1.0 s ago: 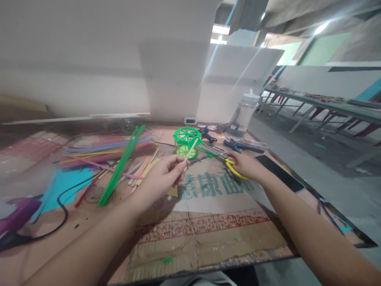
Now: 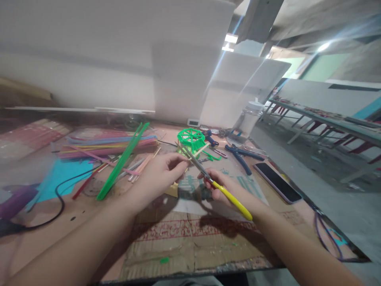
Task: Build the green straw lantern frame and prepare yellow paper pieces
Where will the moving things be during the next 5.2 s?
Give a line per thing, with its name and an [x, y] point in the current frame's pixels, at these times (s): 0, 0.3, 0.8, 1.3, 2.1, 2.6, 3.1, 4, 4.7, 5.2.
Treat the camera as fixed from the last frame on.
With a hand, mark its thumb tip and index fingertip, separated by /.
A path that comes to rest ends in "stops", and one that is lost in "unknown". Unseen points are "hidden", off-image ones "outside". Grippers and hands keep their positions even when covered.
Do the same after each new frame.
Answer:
scissors with red and yellow handles: [211, 181] [211, 181] [212, 181] [211, 183] [207, 181] [206, 185] [224, 173] [243, 161] [232, 166] [234, 165]
pale wooden stick: [198, 152] [196, 154] [196, 153] [196, 154] [193, 154] [190, 157] [174, 188] [151, 157] [159, 154] [164, 152]
short pale wooden stick piece: hidden hidden hidden hidden hidden hidden [201, 156] hidden [167, 150] [184, 165]
left hand: [187, 164]/[188, 170] [187, 163]/[186, 171] [187, 164]/[188, 170] [189, 167]/[184, 159] [189, 168]/[194, 156] [186, 170]/[192, 158] [189, 177]/[199, 164] [160, 163]/[161, 157] [170, 155]/[170, 146] [183, 167]/[180, 172]
right hand: [209, 197]/[198, 179] [206, 195]/[197, 180] [207, 195]/[198, 181] [209, 191]/[199, 187] [208, 195]/[192, 186] [202, 195]/[195, 192] unknown

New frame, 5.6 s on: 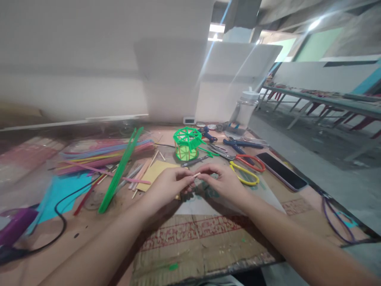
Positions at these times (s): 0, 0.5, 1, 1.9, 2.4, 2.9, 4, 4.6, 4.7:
scissors with red and yellow handles: [233, 160] [233, 160] [233, 160] [233, 160] [234, 161] hidden [214, 177] [215, 178] [222, 173]
short pale wooden stick piece: [196, 175] [197, 176] [197, 173] [188, 165] [179, 159] [183, 158] [189, 166] stops
left hand: [198, 178]/[197, 182] [198, 180]/[197, 190] [200, 179]/[200, 179] [191, 167]/[189, 169] [181, 158]/[181, 160] [184, 159]/[185, 159] [187, 168]/[193, 172] [188, 168]/[194, 173] [186, 166]/[190, 168]
right hand: [198, 174]/[195, 175] [198, 177]/[195, 179] [212, 159]/[209, 161] [225, 146]/[223, 145] [240, 161]/[236, 153] unknown

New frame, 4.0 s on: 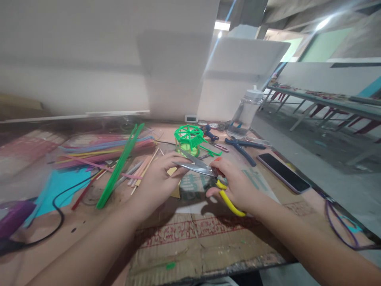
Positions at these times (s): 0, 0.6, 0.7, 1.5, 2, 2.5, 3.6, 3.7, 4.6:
scissors with red and yellow handles: [215, 176] [216, 177] [224, 172] [220, 173] [216, 177] [245, 149] [237, 161] [236, 161] [242, 161]
pale wooden stick: [162, 153] [162, 153] [162, 153] [162, 153] [162, 153] hidden hidden hidden [207, 165]
short pale wooden stick piece: [189, 164] [191, 165] [191, 162] [186, 162] [185, 165] [171, 153] stops
left hand: [187, 166]/[193, 170] [188, 166]/[195, 171] [187, 164]/[191, 166] [184, 165]/[188, 164] [186, 170]/[191, 170] [171, 154]/[171, 156] [162, 156]/[164, 158] [163, 156]/[165, 158] [207, 177]/[204, 172]
right hand: [202, 196]/[207, 170] [205, 191]/[210, 175] [211, 180]/[215, 166] [209, 184]/[212, 167] [204, 190]/[210, 175] [235, 150]/[242, 146] [237, 163]/[236, 156] [237, 164]/[236, 157] [211, 166]/[208, 167]

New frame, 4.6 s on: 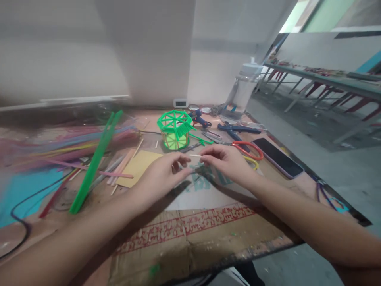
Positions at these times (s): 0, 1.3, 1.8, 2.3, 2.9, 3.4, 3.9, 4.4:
pale wooden stick: [195, 156] [186, 154] [158, 163] [146, 171] [147, 174] [144, 173] [146, 169] [149, 167]
left hand: [194, 170]/[192, 164] [190, 180]/[189, 181] [168, 165]/[167, 173] [152, 173]/[155, 169] [153, 174]/[154, 173] stops
right hand: [200, 158]/[197, 158] [197, 160]/[195, 164] [175, 167]/[169, 167] [163, 167]/[157, 171] [168, 173]/[158, 175] [166, 177]/[159, 179] stops

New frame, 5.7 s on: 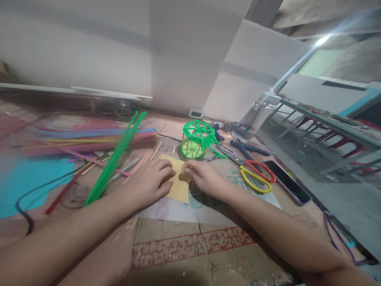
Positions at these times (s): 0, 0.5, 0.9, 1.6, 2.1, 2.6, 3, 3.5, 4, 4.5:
pale wooden stick: [182, 171] [227, 169] [212, 182] [176, 182] hidden hidden hidden hidden [193, 171] [226, 177]
left hand: [171, 182]/[174, 178] [178, 174]/[175, 175] [197, 177]/[195, 179] [170, 181]/[173, 175] [170, 181]/[174, 176] [170, 182]/[174, 177] [170, 182]/[174, 178] [171, 182]/[174, 177] [171, 182]/[175, 175] [201, 172]/[199, 175]
right hand: [186, 171]/[183, 174] [228, 165]/[228, 167] [216, 180]/[214, 179] [182, 181]/[181, 185] [185, 181]/[181, 186] [183, 184]/[179, 187] [184, 183]/[180, 186] [183, 184]/[179, 187] [189, 168]/[192, 173] [232, 175]/[225, 183]

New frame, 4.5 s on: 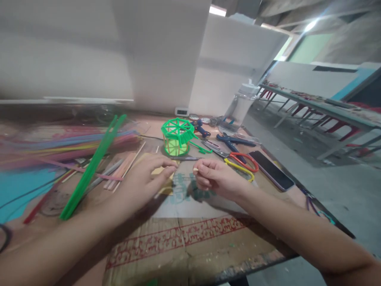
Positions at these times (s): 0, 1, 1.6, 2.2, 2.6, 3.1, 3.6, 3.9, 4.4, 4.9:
pale wooden stick: [195, 169] [161, 171] [158, 184] [166, 170] [168, 167] [189, 168] [168, 166] [162, 169] [166, 169] [195, 168]
left hand: [174, 167]/[175, 170] [153, 180]/[154, 172] [153, 181]/[155, 174] [154, 182]/[155, 174] [155, 181]/[155, 173] [155, 181]/[155, 174] [150, 178]/[154, 168] [150, 179]/[154, 170] [150, 179]/[154, 171] [177, 171]/[178, 176]
right hand: [198, 166]/[197, 175] [160, 171]/[158, 175] [160, 180]/[158, 183] [167, 176]/[161, 180] [166, 161]/[167, 168] [187, 158]/[186, 165] [161, 169]/[163, 173] [161, 176]/[158, 179] [167, 168]/[165, 172] [192, 160]/[193, 167]

